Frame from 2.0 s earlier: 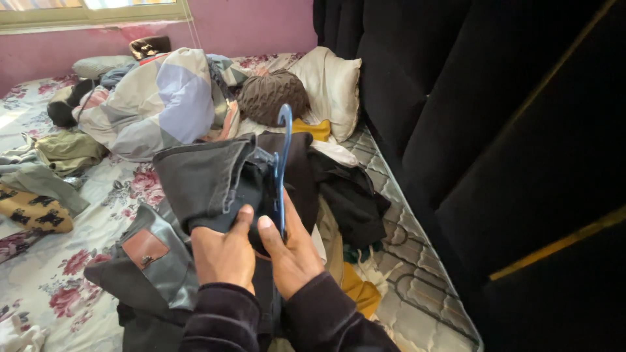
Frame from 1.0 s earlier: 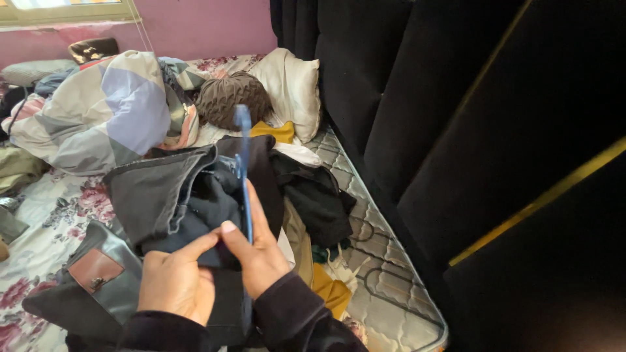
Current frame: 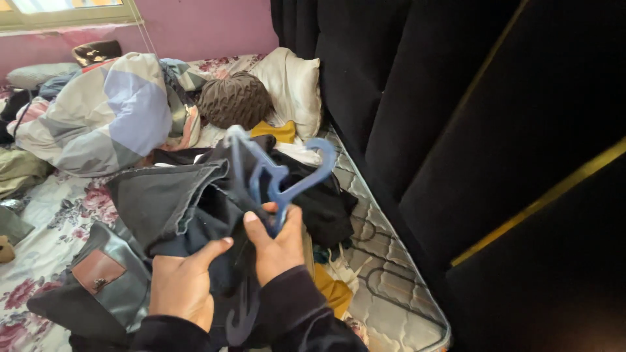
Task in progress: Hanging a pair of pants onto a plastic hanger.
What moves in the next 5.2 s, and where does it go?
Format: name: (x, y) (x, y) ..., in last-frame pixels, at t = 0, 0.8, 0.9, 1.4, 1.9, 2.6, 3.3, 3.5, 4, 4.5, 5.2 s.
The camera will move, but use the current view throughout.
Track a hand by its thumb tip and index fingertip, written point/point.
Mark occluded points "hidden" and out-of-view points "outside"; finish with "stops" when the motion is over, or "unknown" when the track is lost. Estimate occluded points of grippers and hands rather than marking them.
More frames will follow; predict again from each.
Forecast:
blue plastic hanger: (275, 200) (313, 195) (319, 195) (271, 197) (258, 190) (266, 199) (276, 208) (275, 209) (268, 214) (300, 203) (266, 187)
black denim pants: (191, 220) (212, 236) (215, 242) (219, 292) (224, 279) (222, 269) (212, 267) (194, 255) (211, 268) (203, 267) (209, 265)
left hand: (225, 243)/(218, 231) (228, 261)/(231, 300) (223, 270)/(215, 319) (262, 262)/(230, 206) (226, 229)/(215, 218) (198, 204)/(195, 201) outside/(232, 349) unknown
right hand: (246, 216)/(264, 209) (283, 208)/(286, 203) (286, 208)/(289, 203) (248, 229)/(247, 218) (237, 219)/(238, 205) (243, 224)/(249, 224) (258, 231)/(268, 231) (255, 232)/(264, 234) (251, 238)/(259, 240) (278, 221)/(284, 220) (251, 219)/(245, 210)

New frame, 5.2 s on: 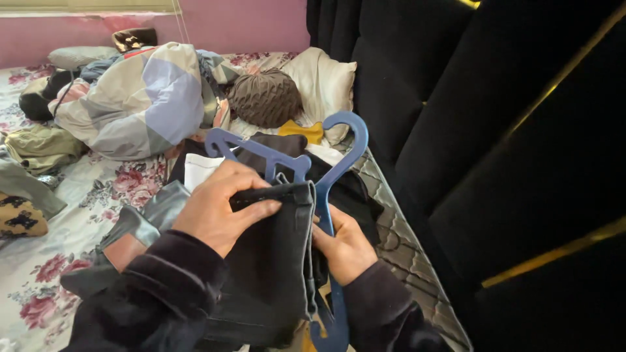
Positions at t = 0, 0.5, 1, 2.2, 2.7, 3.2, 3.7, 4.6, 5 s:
blue plastic hanger: (321, 194) (327, 202) (318, 200) (314, 203) (319, 204) (285, 195) (298, 153) (279, 171) (278, 173)
black denim pants: (264, 269) (273, 277) (266, 288) (267, 266) (277, 277) (274, 280) (267, 235) (257, 236) (263, 241)
left hand: (274, 212)/(267, 198) (285, 215)/(267, 199) (283, 235)/(262, 226) (276, 209)/(252, 210) (290, 244)/(254, 245) (267, 227)/(235, 234) (265, 172)/(229, 185) (235, 195)/(248, 186) (252, 186)/(220, 195)
right hand: (304, 225)/(297, 214) (309, 228)/(305, 224) (304, 228)/(293, 211) (310, 243)/(297, 213) (314, 247)/(303, 211) (294, 240)/(291, 205) (303, 188)/(308, 170) (300, 193)/(274, 176) (287, 208)/(269, 177)

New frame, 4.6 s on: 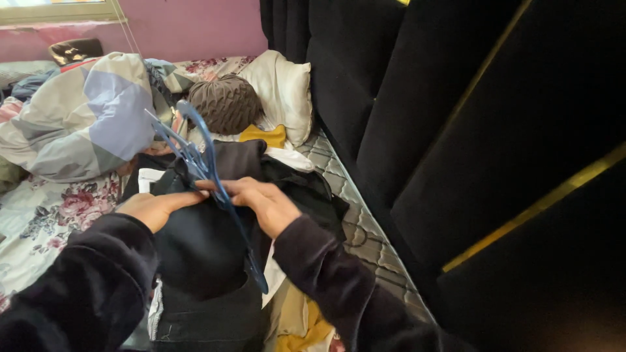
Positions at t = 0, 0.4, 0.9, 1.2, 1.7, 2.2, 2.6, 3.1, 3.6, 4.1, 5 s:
blue plastic hanger: (213, 181) (212, 182) (214, 166) (177, 171) (186, 190) (178, 195) (164, 212) (187, 198) (173, 214) (180, 212) (122, 206)
black denim pants: (203, 249) (208, 254) (204, 255) (209, 274) (206, 275) (209, 271) (203, 255) (225, 238) (215, 257) (227, 267) (200, 254)
left hand: (182, 209)/(197, 197) (196, 198)/(165, 210) (204, 156)/(203, 134) (185, 160)/(168, 151) (193, 179)/(192, 161) (179, 181)/(180, 169) (160, 194)/(166, 193) (187, 180)/(191, 172) (172, 193)/(179, 193) (180, 193)/(182, 184) (134, 203)/(130, 211)
right hand: (238, 201)/(208, 187) (225, 217)/(203, 188) (230, 197)/(218, 166) (214, 211)/(210, 171) (223, 208)/(236, 206) (222, 193)/(231, 191) (211, 194)/(217, 200) (230, 184)/(230, 178) (212, 185)/(217, 201) (215, 234)/(215, 233) (183, 224)/(174, 211)

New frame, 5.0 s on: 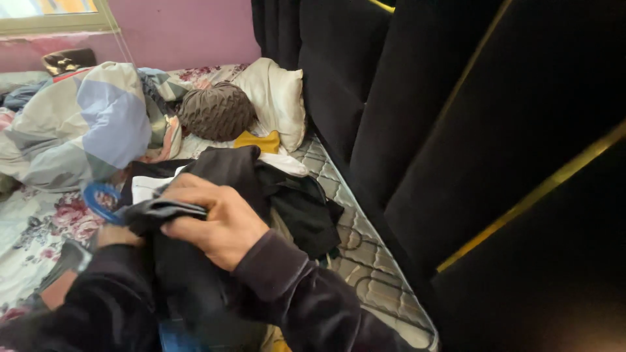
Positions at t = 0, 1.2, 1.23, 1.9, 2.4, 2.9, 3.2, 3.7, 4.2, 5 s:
blue plastic hanger: (115, 219) (128, 202) (131, 200) (165, 198) (169, 195) (144, 199) (124, 215) (102, 204) (170, 193) (145, 191)
black denim pants: (191, 264) (220, 211) (224, 211) (205, 260) (205, 272) (183, 281) (187, 271) (198, 245) (221, 287) (189, 289)
left hand: (128, 215)/(124, 224) (125, 187)/(126, 176) (127, 186)/(128, 174) (160, 180)/(166, 168) (173, 192)/(172, 175) (140, 194)/(141, 180) (123, 213)/(128, 200) (102, 199)/(104, 187) (169, 193)/(173, 209) (153, 195)/(166, 190)
right hand: (173, 234)/(164, 222) (331, 150)/(339, 143) (327, 158)/(339, 149) (188, 213)/(228, 167) (192, 209)/(221, 197) (156, 221)/(159, 229) (169, 200)/(164, 206) (218, 192)/(239, 200) (188, 223)/(204, 209) (165, 202)/(180, 225)

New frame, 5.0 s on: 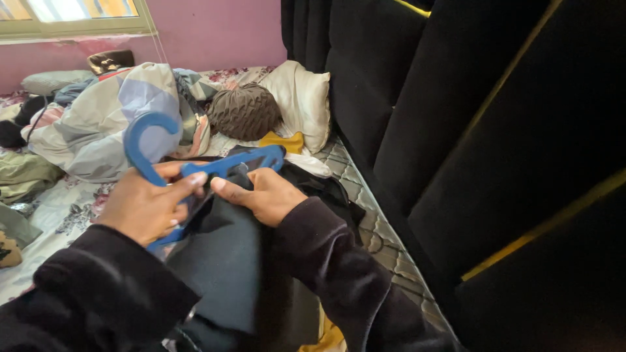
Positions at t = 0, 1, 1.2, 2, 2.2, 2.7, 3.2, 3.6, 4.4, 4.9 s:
blue plastic hanger: (192, 176) (156, 176) (173, 169) (196, 178) (194, 184) (205, 199) (195, 171) (216, 146) (256, 126) (248, 189)
black denim pants: (230, 269) (234, 261) (227, 282) (227, 261) (237, 260) (257, 259) (250, 214) (236, 235) (258, 228) (236, 269)
left hand: (199, 179)/(209, 176) (172, 187)/(171, 189) (176, 181)/(177, 189) (206, 187)/(204, 190) (201, 187)/(195, 190) (212, 208)/(217, 215) (203, 167)/(192, 192) (214, 137)/(222, 145) (205, 153)/(151, 163) (201, 218)/(181, 224)
right hand: (212, 186)/(222, 209) (249, 210)/(256, 196) (206, 243)/(217, 211) (209, 218)/(224, 223) (215, 215)/(220, 218) (231, 210)/(228, 210) (241, 166)/(262, 148) (253, 170)/(244, 160) (294, 147)/(289, 140) (279, 212)/(267, 201)

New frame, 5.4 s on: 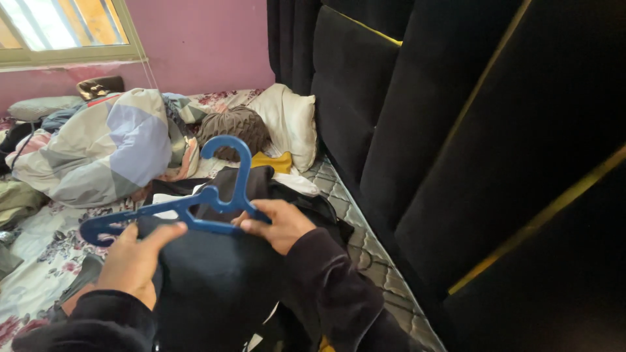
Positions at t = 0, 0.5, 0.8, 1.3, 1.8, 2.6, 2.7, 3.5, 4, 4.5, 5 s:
blue plastic hanger: (217, 207) (234, 188) (231, 192) (203, 221) (212, 194) (175, 163) (173, 167) (185, 163) (207, 176) (167, 184) (186, 177)
black denim pants: (215, 284) (224, 269) (202, 273) (203, 295) (227, 269) (222, 247) (224, 244) (233, 247) (236, 263) (213, 267) (228, 268)
left hand: (173, 227)/(166, 221) (180, 219)/(177, 217) (134, 221)/(126, 222) (190, 222)/(167, 205) (214, 195)/(197, 201) (173, 165)/(156, 182) (170, 169)/(152, 185) (179, 162)/(160, 171) (201, 174)/(183, 181) (163, 189)/(149, 202) (182, 177)/(174, 195)
right hand: (243, 228)/(241, 223) (265, 202)/(260, 196) (259, 204)/(255, 201) (228, 222)/(225, 216) (244, 197)/(285, 163) (236, 174)/(229, 180) (245, 165)/(238, 171) (258, 183)/(252, 183) (242, 182)/(253, 196) (239, 183)/(227, 186) (248, 200)/(255, 194)

